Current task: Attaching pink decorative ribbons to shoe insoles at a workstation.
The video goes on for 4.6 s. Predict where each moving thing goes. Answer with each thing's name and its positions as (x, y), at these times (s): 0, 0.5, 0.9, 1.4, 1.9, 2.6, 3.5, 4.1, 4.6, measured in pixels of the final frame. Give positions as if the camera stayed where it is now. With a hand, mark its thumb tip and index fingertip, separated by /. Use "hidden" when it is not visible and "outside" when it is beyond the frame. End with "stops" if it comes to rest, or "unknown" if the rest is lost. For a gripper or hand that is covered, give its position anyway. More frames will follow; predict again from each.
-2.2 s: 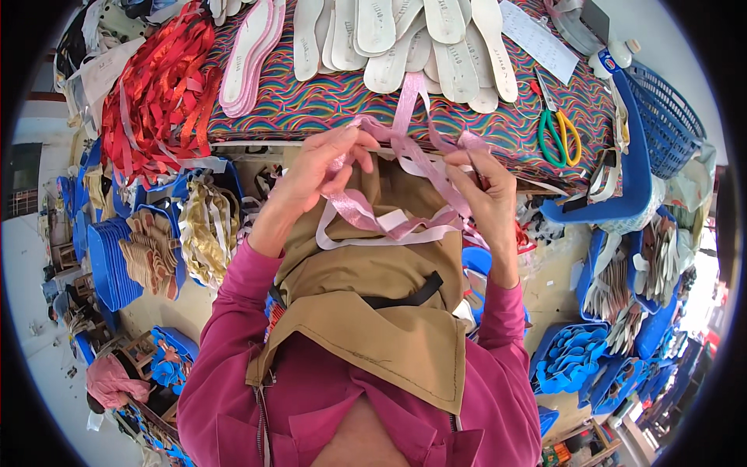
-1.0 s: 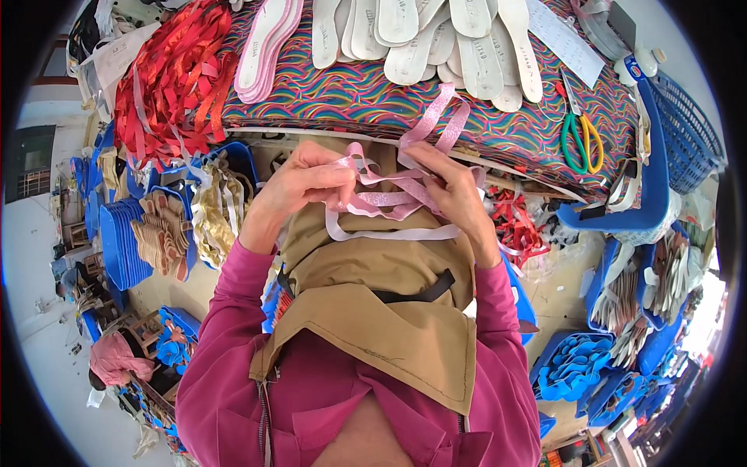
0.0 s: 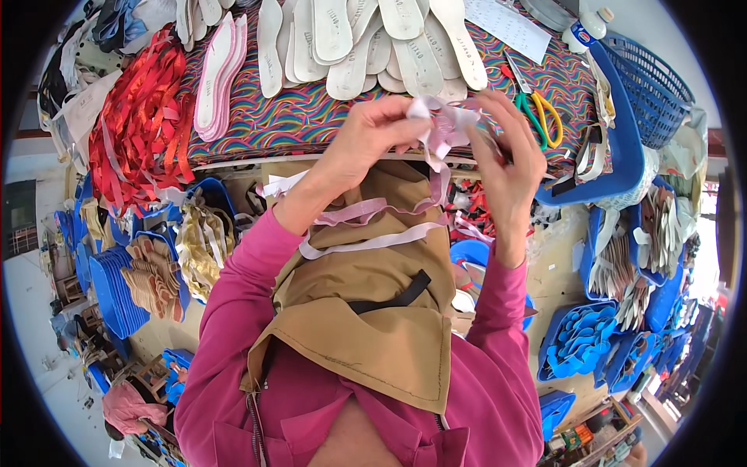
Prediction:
long pink glitter ribbon: (444, 124) (369, 124) (371, 121) (384, 141) (397, 141) (406, 153) (430, 210) (421, 196) (350, 184)
tangle of pink and white ribbons: (362, 212) (362, 212) (362, 212) (362, 212) (326, 190) (348, 197) (321, 197) (324, 200) (316, 196)
small dark thread snips: (496, 142) (484, 185) (507, 180) (542, 174) (551, 178) hidden hidden hidden hidden
left hand: (431, 142)/(435, 130) (319, 52)/(332, 45) (313, 58)/(330, 49) (403, 187)/(374, 172) (405, 189)/(401, 183) (294, 151)/(304, 145) (267, 154)/(269, 154) (284, 154)/(285, 152) (268, 160)/(271, 156)
right hand: (473, 133)/(478, 107) (484, 186)/(482, 161) (495, 206)/(497, 192) (522, 174)/(518, 174) (530, 177)/(526, 179) (585, 188)/(580, 190) (648, 265)/(646, 266) (562, 230)/(563, 217) (414, 192)/(413, 188)

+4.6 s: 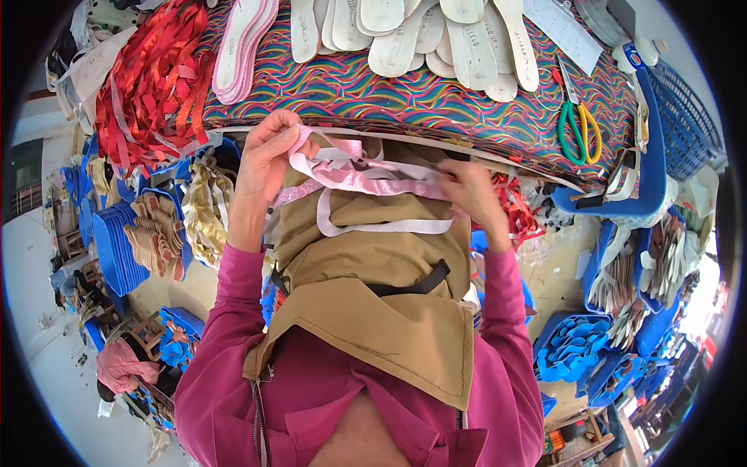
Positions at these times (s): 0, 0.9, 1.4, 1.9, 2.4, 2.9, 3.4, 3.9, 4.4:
long pink glitter ribbon: (379, 167) (513, 171) (478, 166) (487, 108) (493, 92) (457, 93) (518, 110) (508, 119) (491, 151)
tangle of pink and white ribbons: (344, 179) (363, 174) (313, 166) stops
white pointed insole: (462, 8) (462, 8) (462, 8) (462, 8) (462, 8) outside (421, 55) (437, 119) (435, 130)
small dark thread snips: hidden (520, 205) (479, 212) (499, 188) (549, 66) (488, 56) (596, 101) (553, 115) (535, 128)
left hand: (294, 133)/(298, 129) (479, 179)/(469, 165) (487, 147)/(492, 159) (498, 110)/(512, 125) (474, 2)/outside outside (425, 92)/(427, 62) (441, 141)/(440, 118) (439, 147)/(438, 128)
right hand: (443, 182)/(441, 177) (524, 217)/(528, 180) (493, 216)/(488, 183) (492, 203)/(493, 185) (529, 54)/(523, 55) (480, 52)/(482, 60) (561, 84)/(562, 81) (516, 102)/(514, 83) (511, 105)/(510, 85)

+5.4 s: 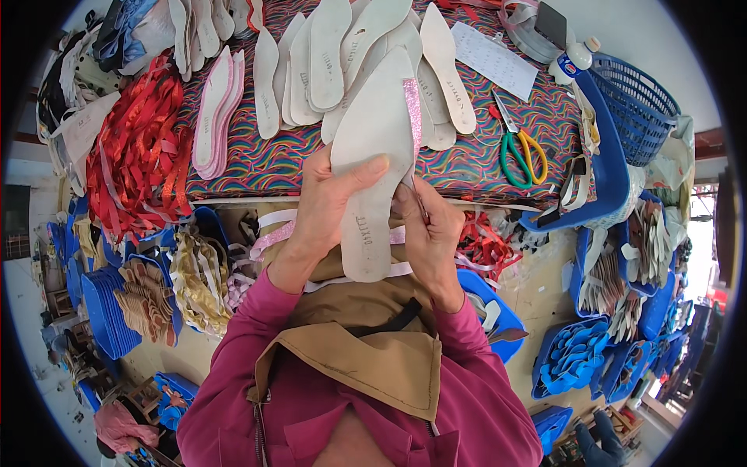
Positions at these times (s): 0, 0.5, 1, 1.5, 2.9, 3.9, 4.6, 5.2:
long pink glitter ribbon: (412, 158) (409, 159) (430, 121) (439, 240) (399, 206) (529, 164) (430, 200) (461, 165)
white pointed insole: (373, 158) (397, 158) (435, 122) (467, 155) (323, 129) (337, 142) (318, 187) (306, 212)
small dark thread snips: (420, 204) (414, 217) (395, 178) (481, 213) (420, 225) (577, 135) (537, 82) (496, 41)
left hand: (377, 169)/(380, 150) (385, 165)/(391, 133) (376, 137)/(386, 123) (427, 194)/(439, 181) (367, 140)/(377, 118) (461, 232)/(457, 194) (392, 172)/(384, 159) (358, 189)/(358, 184)
right hand: (405, 196)/(400, 175) (398, 213)/(394, 205) (416, 182)/(422, 169) (434, 214)/(435, 200) (412, 226)/(403, 205) (534, 126)/(536, 124) (480, 127)/(470, 127) (474, 88)/(479, 75)

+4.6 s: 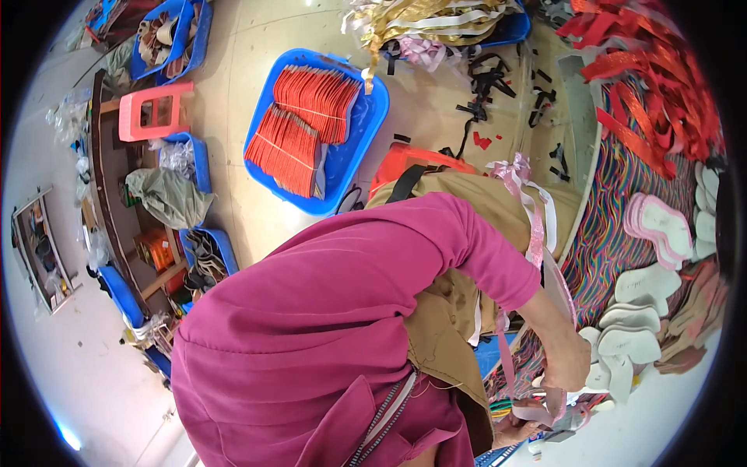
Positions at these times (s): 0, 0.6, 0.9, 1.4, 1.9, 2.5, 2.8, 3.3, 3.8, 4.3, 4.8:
long pink glitter ribbon: (507, 356) (521, 392) (526, 400) (558, 373) (569, 392) (535, 411) (541, 404) (522, 389) (553, 401) (571, 430) (570, 430)
white pointed insole: (563, 327) (554, 342) (541, 350) (579, 361) (571, 370) (598, 384) (597, 385) (625, 356) (612, 323) (609, 329) (607, 329)
small dark thread snips: (537, 461) (561, 452) (555, 438) (552, 396) (543, 404) (520, 419) (526, 412) (538, 398) (551, 382) (563, 364) (548, 371)
left hand: (543, 386)/(551, 374) (547, 386)/(549, 377) (567, 399)/(565, 391) (611, 373)/(608, 375) (576, 398)/(579, 398) (605, 396)/(609, 393) (601, 398)/(604, 397) (614, 376)/(611, 375) (615, 336)/(615, 336) (611, 341)/(612, 341) (607, 343)/(609, 340)
right hand: (535, 422)/(538, 409) (553, 429)/(557, 429) (559, 415)/(556, 412) (556, 374)/(558, 373) (556, 383)/(556, 381) (527, 396)/(532, 398) (533, 389)/(538, 389) (500, 420)/(505, 417) (556, 463)/(558, 459) (562, 371)/(566, 360) (557, 375)/(562, 359)

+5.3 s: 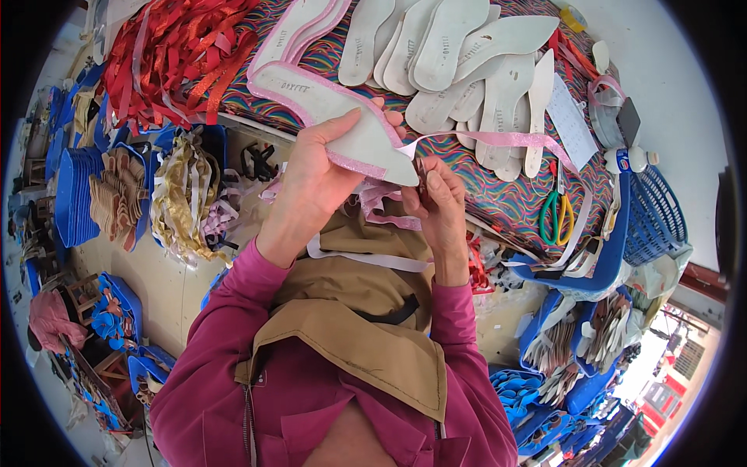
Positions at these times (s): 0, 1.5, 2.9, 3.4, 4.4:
white pointed insole: (338, 117) (329, 112) (356, 139) (370, 107) (377, 133)
small dark thread snips: (421, 177) (470, 165) (419, 144) (424, 211) (455, 175)
left hand: (357, 115)/(376, 101) (361, 120)/(379, 107) (383, 136)/(386, 132) (371, 90)/(371, 89) (386, 119)/(422, 116)
right hand: (431, 173)/(410, 167) (442, 169)/(424, 159) (400, 149)/(398, 149) (404, 202)/(405, 197) (432, 173)/(419, 185)

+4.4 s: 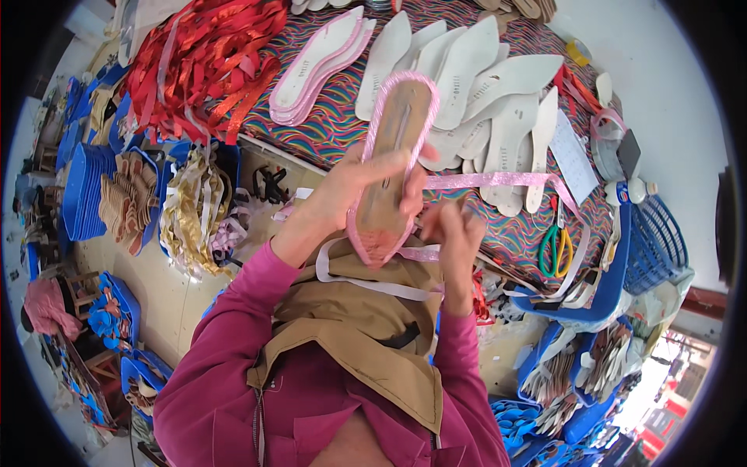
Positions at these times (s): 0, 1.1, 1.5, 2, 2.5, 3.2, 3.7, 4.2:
long pink glitter ribbon: (519, 179) (519, 179) (519, 179) (527, 178) (547, 179) (547, 176) (570, 202) (567, 208)
white pointed insole: (391, 169) (316, 94) (322, 48) (315, 57) stops
small dark thread snips: (460, 210) (454, 172) (427, 198) (403, 200) hidden hidden hidden hidden
white pointed insole: (505, 82) (505, 82) (505, 82) (505, 82) (505, 82) (495, 75) (492, 92) (473, 114)
small stack of white insoles: (463, 70) (463, 70) (463, 70) (463, 70) (463, 70) (426, 76) (457, 72) (455, 94)
left hand: (400, 158)/(432, 156) (358, 98)/(375, 83) (317, 68)/(301, 56) (365, 138)/(375, 120) (407, 117)/(414, 100) (465, 36)/(446, 21) (480, 48)/(472, 15) (466, 65)/(465, 29)
right hand: (439, 208)/(426, 219) (440, 169)/(426, 184) (428, 199)/(427, 185) (419, 205)/(415, 180) (472, 158)/(470, 158) (472, 83)/(476, 81) (523, 85)/(520, 83) (522, 51)/(534, 53)

